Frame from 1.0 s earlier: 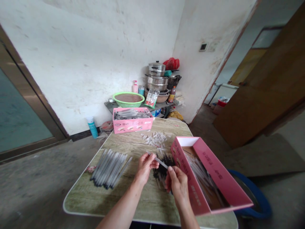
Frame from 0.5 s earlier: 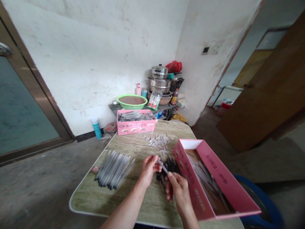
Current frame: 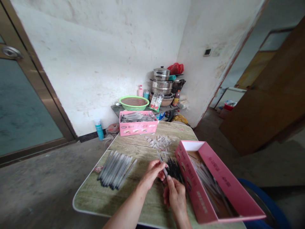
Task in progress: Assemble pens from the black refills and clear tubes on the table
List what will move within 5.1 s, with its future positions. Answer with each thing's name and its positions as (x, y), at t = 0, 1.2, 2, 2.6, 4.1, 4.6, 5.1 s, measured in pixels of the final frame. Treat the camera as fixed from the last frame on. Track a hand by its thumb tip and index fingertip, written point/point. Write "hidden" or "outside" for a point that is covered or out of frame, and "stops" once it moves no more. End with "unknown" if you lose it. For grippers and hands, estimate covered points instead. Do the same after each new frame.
clear pen tube: (164, 169) (156, 161) (164, 164) (165, 164) (163, 161) (160, 182) (159, 191)
small white end plug: hidden hidden (169, 148) (170, 149) (159, 146) (151, 166) (151, 174)
left hand: (166, 164)/(167, 166) (156, 155)/(159, 158) (165, 164)/(170, 169) (166, 163)/(170, 170) (163, 162)/(169, 163) (150, 162)/(154, 163) (148, 168)/(153, 173)
right hand: (169, 176)/(164, 186) (165, 153)/(164, 156) (171, 149)/(173, 155) (173, 147)/(172, 157) (168, 176)/(165, 181) (170, 204)/(166, 199) (172, 217)/(167, 204)

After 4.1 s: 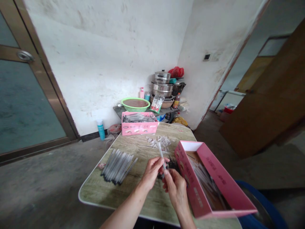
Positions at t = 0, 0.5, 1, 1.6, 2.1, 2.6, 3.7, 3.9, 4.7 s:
clear pen tube: (162, 158) (159, 176) (158, 183) (133, 170) (124, 169) hidden hidden hidden hidden
clear pen tube: hidden hidden hidden hidden hidden hidden (180, 163) (161, 169) (141, 160)
small white end plug: (159, 144) (152, 162) (151, 168) hidden hidden hidden hidden hidden hidden
left hand: (163, 159)/(168, 161) (151, 158)/(154, 159) (149, 162)/(153, 167) (134, 153)/(133, 148) (126, 156)/(126, 152) (157, 168)/(160, 167) (160, 168)/(163, 167) (161, 173)/(163, 173) (144, 158)/(144, 159)
right hand: (166, 171)/(164, 177) (168, 196)/(165, 192) (170, 206)/(166, 197) (161, 198)/(160, 213) (166, 197)/(168, 214) (186, 189)/(183, 194) (182, 178)/(183, 183) (166, 183)/(164, 188) (167, 186)/(168, 193)

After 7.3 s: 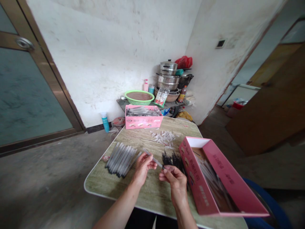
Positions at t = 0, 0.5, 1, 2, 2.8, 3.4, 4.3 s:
clear pen tube: (154, 160) (155, 160) (155, 160) (156, 161) (157, 162) (164, 164) (164, 165)
left hand: (153, 156)/(152, 157) (153, 157)/(153, 157) (154, 158)/(154, 157) (156, 159)/(155, 158) (156, 159)/(155, 158) (157, 140)/(160, 138) (156, 146)/(156, 143)
right hand: (165, 169)/(165, 168) (165, 169)/(165, 168) (166, 168)/(165, 169) (170, 167)/(165, 175) (167, 168)/(165, 177) (168, 173)/(165, 181) (169, 178)/(167, 187)

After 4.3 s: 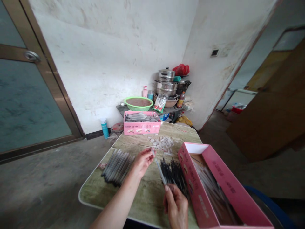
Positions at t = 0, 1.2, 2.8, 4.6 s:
clear pen tube: (161, 173) (158, 176) (126, 169) hidden
small white end plug: (153, 151) (152, 163) hidden hidden
left hand: (153, 152)/(153, 150) (153, 161)/(153, 161) (135, 153)/(135, 152) (168, 172)/(171, 174)
right hand: (166, 187)/(164, 197) (165, 191)/(163, 189) (162, 192)/(159, 200) unknown

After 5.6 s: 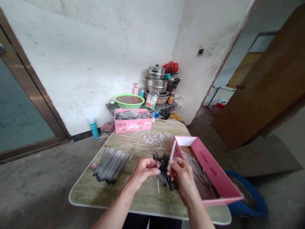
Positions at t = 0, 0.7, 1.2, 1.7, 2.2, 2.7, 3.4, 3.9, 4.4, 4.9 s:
clear pen tube: (172, 155) (165, 154) (157, 167) (151, 163) (146, 160) stops
black pen refill: (157, 174) (157, 187) (159, 187) hidden hidden hidden hidden hidden hidden hidden
left hand: (160, 171)/(158, 166) (163, 178)/(161, 179) (156, 161)/(158, 168) unknown
right hand: (170, 161)/(171, 166) (163, 158)/(165, 165) (157, 168)/(159, 175) (162, 159)/(161, 167) (162, 163)/(160, 167) (156, 166)/(154, 170) (156, 170)/(155, 167) (155, 172)/(155, 172) stops

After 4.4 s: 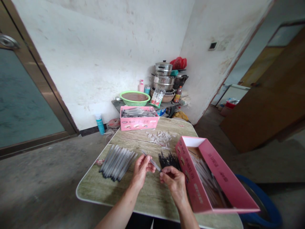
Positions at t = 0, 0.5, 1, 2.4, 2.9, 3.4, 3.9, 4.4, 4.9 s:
clear pen tube: (152, 162) (153, 162) (153, 162) (154, 163) (154, 162) (154, 163) (159, 165) stops
left hand: (150, 157)/(151, 159) (150, 158)/(151, 159) (150, 158)/(151, 159) (150, 158)/(152, 159) (151, 158)/(152, 159) (151, 158)/(152, 160) (152, 148)/(153, 144) (154, 142)/(154, 143) (151, 147)/(151, 146)
right hand: (161, 173)/(163, 175) (162, 173)/(163, 174) (162, 172)/(163, 174) (164, 168)/(162, 177) (163, 169)/(162, 178) (165, 168)/(161, 177) (162, 175)/(161, 186) (162, 176)/(161, 187) (161, 177)/(159, 186)

